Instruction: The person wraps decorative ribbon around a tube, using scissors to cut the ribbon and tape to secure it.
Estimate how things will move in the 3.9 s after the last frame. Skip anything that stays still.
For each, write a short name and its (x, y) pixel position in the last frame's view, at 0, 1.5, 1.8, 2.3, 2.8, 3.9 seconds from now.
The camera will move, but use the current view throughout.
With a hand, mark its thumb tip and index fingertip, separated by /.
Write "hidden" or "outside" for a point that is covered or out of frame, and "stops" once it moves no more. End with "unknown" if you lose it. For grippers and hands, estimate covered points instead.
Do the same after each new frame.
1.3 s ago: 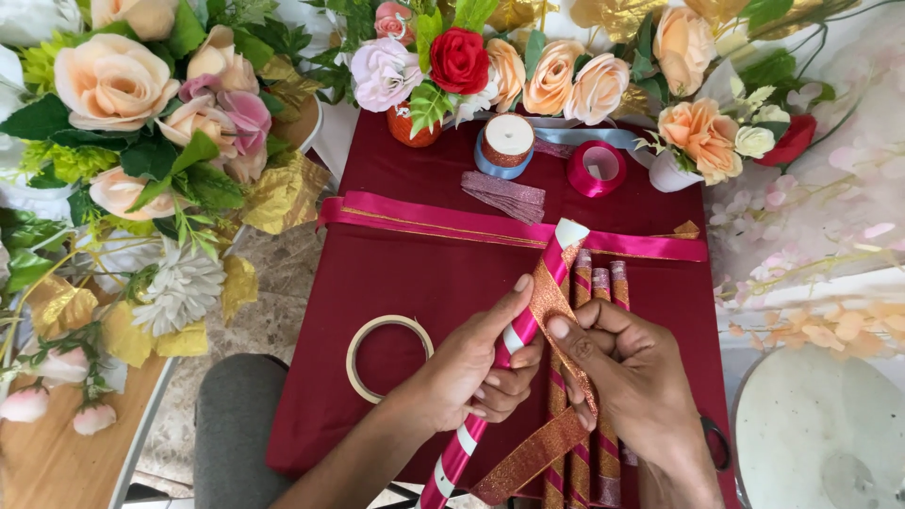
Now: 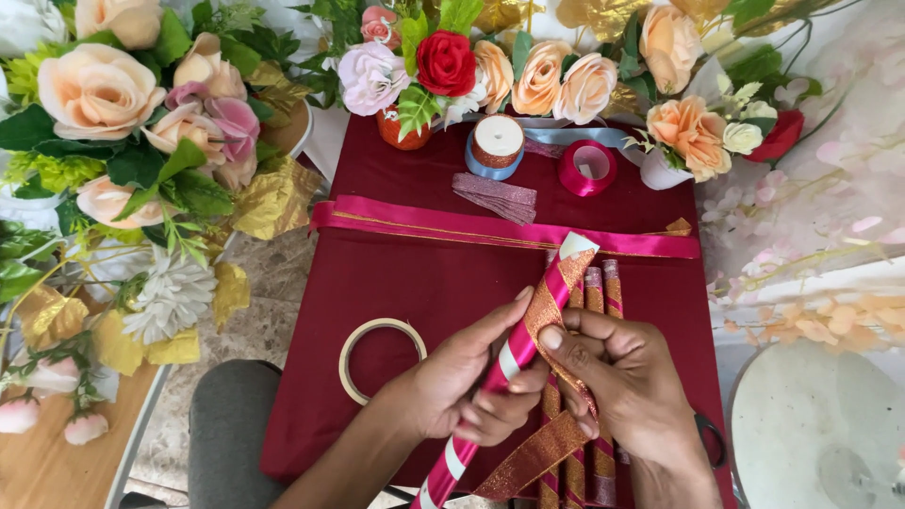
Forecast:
pink and white striped tube: (499, 378) (492, 360) (493, 364) (500, 367) (514, 363) (498, 356)
left hand: (526, 292)/(509, 384) (510, 279)/(496, 360) (513, 284)/(497, 364) (516, 291)/(492, 371) (539, 303)/(523, 384) (514, 282)/(500, 365)
right hand: (543, 334)/(540, 356) (543, 319)/(554, 350) (542, 322)/(556, 349) (539, 333)/(525, 333) (554, 324)/(543, 330) (539, 322)/(550, 347)

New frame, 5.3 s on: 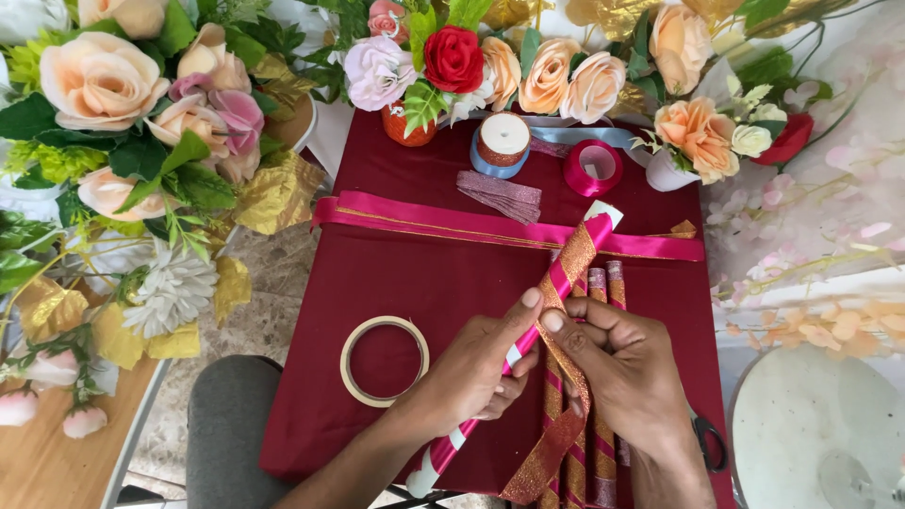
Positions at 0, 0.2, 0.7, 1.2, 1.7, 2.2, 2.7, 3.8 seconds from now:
pink and white striped tube: (513, 351) (510, 349) (501, 347) (510, 352) (530, 340) (516, 332) (509, 333) (534, 333)
left hand: (537, 287)/(513, 373) (527, 285)/(506, 370) (516, 277)/(499, 361) (523, 288)/(498, 372) (535, 298)/(528, 388) (520, 278)/(508, 365) (512, 271)/(502, 356) (534, 288)/(531, 383)
right hand: (546, 319)/(530, 316) (544, 322)/(535, 326) (540, 326)/(553, 347) (541, 337)/(541, 319) (549, 327)/(532, 326) (544, 327)/(536, 322) (543, 319)/(553, 347) (550, 326)/(537, 330)

